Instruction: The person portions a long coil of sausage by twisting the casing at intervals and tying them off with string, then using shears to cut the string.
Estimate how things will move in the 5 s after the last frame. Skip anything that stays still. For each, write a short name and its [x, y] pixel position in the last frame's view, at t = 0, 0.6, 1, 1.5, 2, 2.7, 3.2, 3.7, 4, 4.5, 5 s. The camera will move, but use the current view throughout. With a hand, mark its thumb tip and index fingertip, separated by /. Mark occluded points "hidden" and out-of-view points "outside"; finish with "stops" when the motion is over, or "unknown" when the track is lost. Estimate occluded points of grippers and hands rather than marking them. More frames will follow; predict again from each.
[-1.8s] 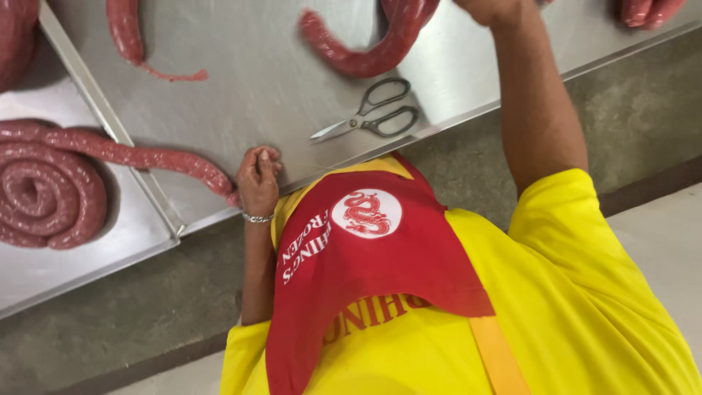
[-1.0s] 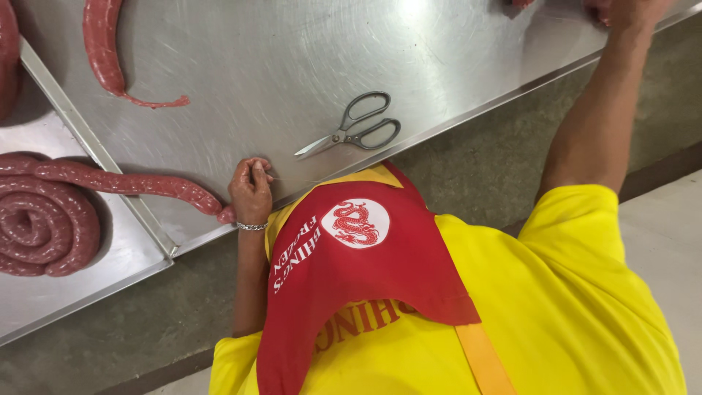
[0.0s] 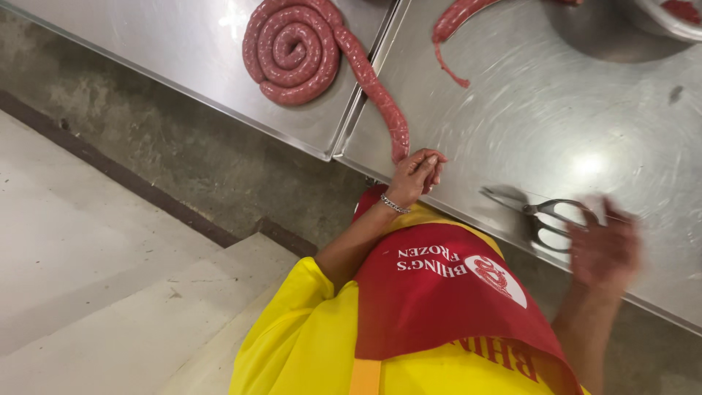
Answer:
long coiled sausage: [324, 49] [324, 49] [324, 49] [324, 49] [324, 49] [324, 49] [324, 49] [324, 49] [310, 58] [300, 52] [299, 52]
black-handled shears: [533, 212] [533, 212] [533, 212] [533, 212] [533, 212] [533, 212] [533, 212] [533, 212] [521, 210] [590, 213] [493, 210]
thin white string: [473, 221] [476, 224] [454, 196] [461, 213] [491, 203] [455, 182] [497, 232] [487, 210] [486, 175] [473, 144] [468, 119]
left hand: [437, 160]/[446, 165] [445, 180]/[443, 190] [450, 198]/[455, 188] [446, 196]/[453, 200] [450, 167]/[451, 174] [446, 198]/[453, 190] [453, 186]/[453, 194] [481, 199]/[485, 201] [479, 163]/[489, 164] [479, 129]/[486, 132] [492, 104]/[498, 105]
right hand: [615, 234]/[610, 227] [513, 245]/[517, 254] [444, 212]/[447, 193] [473, 227]/[476, 227] [543, 251]/[542, 264] [458, 191]/[457, 188] [518, 276]/[513, 278] [581, 259]/[597, 244] [569, 228]/[565, 208] [577, 248]/[592, 238] [479, 244]/[501, 230]

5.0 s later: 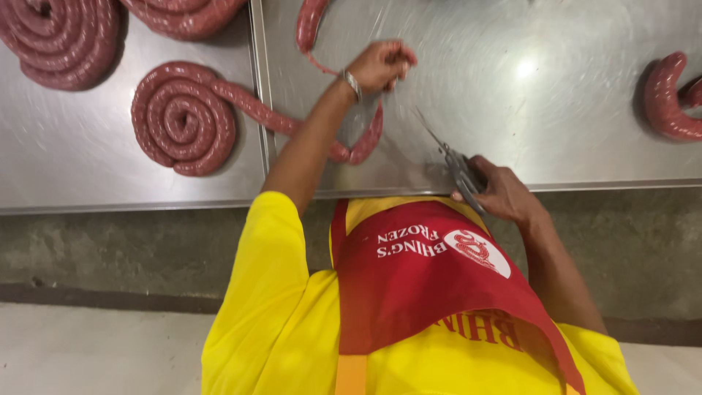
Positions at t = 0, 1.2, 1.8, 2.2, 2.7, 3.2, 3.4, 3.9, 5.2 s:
long coiled sausage: [217, 101] [223, 102] [232, 97] [255, 101] [255, 101] [255, 101] [255, 101] [255, 101] [285, 109]
black-handled shears: [453, 160] [433, 125] [484, 140] [626, 122] [617, 127] stops
thin white string: [393, 90] hidden hidden [478, 169] [467, 163] [455, 158] [450, 155] [470, 148] [588, 92]
left hand: [406, 67]/[412, 65] [388, 54]/[388, 62] [392, 51]/[395, 48] [486, 169]/[491, 166] [462, 156]/[468, 156] [460, 164]/[461, 172] [453, 161]/[456, 167] [459, 162]/[465, 154] [337, 128]/[337, 106]
right hand: [452, 197]/[469, 174] [425, 164]/[452, 143] [481, 167]/[489, 154] [579, 139]/[604, 125] [468, 167]/[453, 161] [489, 146]/[477, 116] [484, 149]/[472, 123] [458, 169]/[452, 159] [397, 145]/[384, 119]

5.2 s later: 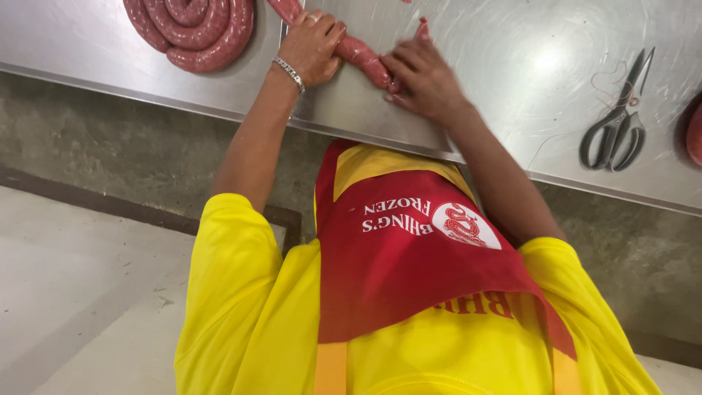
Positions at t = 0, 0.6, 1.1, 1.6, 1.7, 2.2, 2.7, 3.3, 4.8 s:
long coiled sausage: [280, 13] [322, 40] [337, 36] [379, 49] [381, 47] [289, 26] [317, 50] [265, 36] [270, 45]
left hand: [337, 57]/[342, 29] [456, 140]/[452, 119] [425, 119]/[422, 87] [290, 103]/[261, 82] [266, 91]/[239, 66] [379, 125]/[385, 88] [378, 139]/[365, 109] [368, 108]/[397, 71] [410, 141]/[398, 117]
right hand: [399, 94]/[393, 59] [557, 123]/[580, 94] [480, 115]/[482, 111] [427, 93]/[445, 55] [427, 89]/[438, 61] [417, 145]/[423, 120] [408, 123]/[411, 99] [414, 127]/[424, 116] [463, 113]/[478, 119]

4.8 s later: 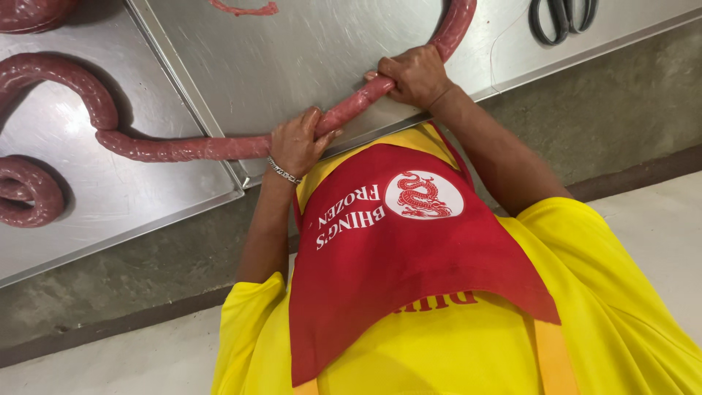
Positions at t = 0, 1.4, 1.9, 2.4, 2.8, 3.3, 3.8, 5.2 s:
thin white string: [494, 49] hidden [477, 51] [472, 49] [477, 50] hidden hidden [537, 15]
left hand: [342, 133]/[318, 119] [394, 92]/[382, 50] [386, 75]/[381, 70] [394, 94]/[371, 79] [413, 88]/[397, 81] [297, 17]/[334, 19] [326, 44]/[352, 51] [311, 47]/[343, 48]

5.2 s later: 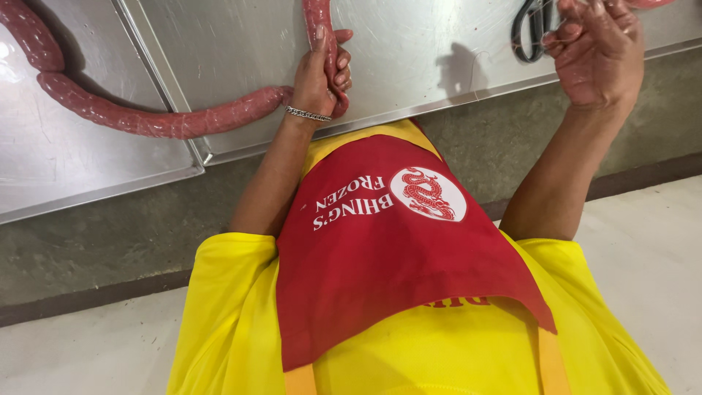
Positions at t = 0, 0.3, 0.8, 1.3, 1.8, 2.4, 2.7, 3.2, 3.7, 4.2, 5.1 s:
long coiled sausage: [110, 114] [121, 118] [112, 115] [112, 122] [117, 128] [108, 119] [117, 112] [101, 113] [113, 108] [110, 117] [107, 124]
thin white string: [537, 38] [570, 34] [506, 44] [443, 53] [381, 63] [487, 109] [466, 140] [421, 95] [543, 80] [510, 122] [525, 69]
left hand: [316, 30]/[348, 38] [312, 35]/[350, 39] [315, 40]/[342, 55] [324, 41]/[337, 65] [342, 46]/[352, 61] [347, 45]/[350, 78] [336, 37]/[339, 63] [349, 52]/[354, 67] [354, 52]/[361, 67] [356, 45]/[361, 56] [359, 57]/[362, 75]
right hand: [592, 6]/[588, 5] [632, 14]/outside [509, 11]/outside [355, 14]/outside [390, 78]/[395, 72] [612, 122]/[597, 129] [528, 184]/[530, 181] [538, 132]/[529, 125] [375, 61]/[328, 43] [492, 169]/[481, 165] [425, 8]/outside

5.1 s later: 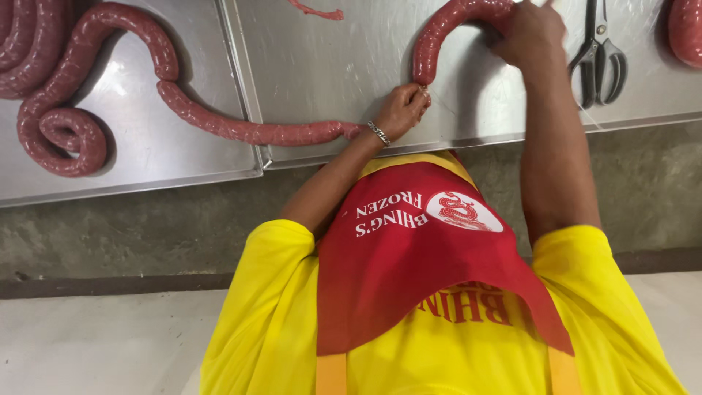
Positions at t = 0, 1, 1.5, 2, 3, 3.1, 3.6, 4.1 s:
long coiled sausage: [203, 118] [209, 103] [202, 114] [199, 118] [223, 105] [227, 120] [212, 115] [222, 112]
thin white string: [587, 115] [609, 184] [510, 165] [620, 102] [532, 185] [514, 167] [567, 182] [450, 128]
left hand: [426, 88]/[426, 104] [436, 82]/[438, 80] [422, 92]/[425, 90] [419, 108]/[419, 92] [435, 66]/[437, 68] [431, 66]/[433, 67] [429, 102]/[420, 97] [412, 93]/[421, 97]
right hand: [492, 52]/[515, 27] [583, 239]/[569, 224] [605, 212]/[597, 212] [447, 61]/[432, 20] [602, 259]/[600, 265] [592, 251]/[590, 251] [648, 255]/[647, 263] [630, 149]/[658, 134]

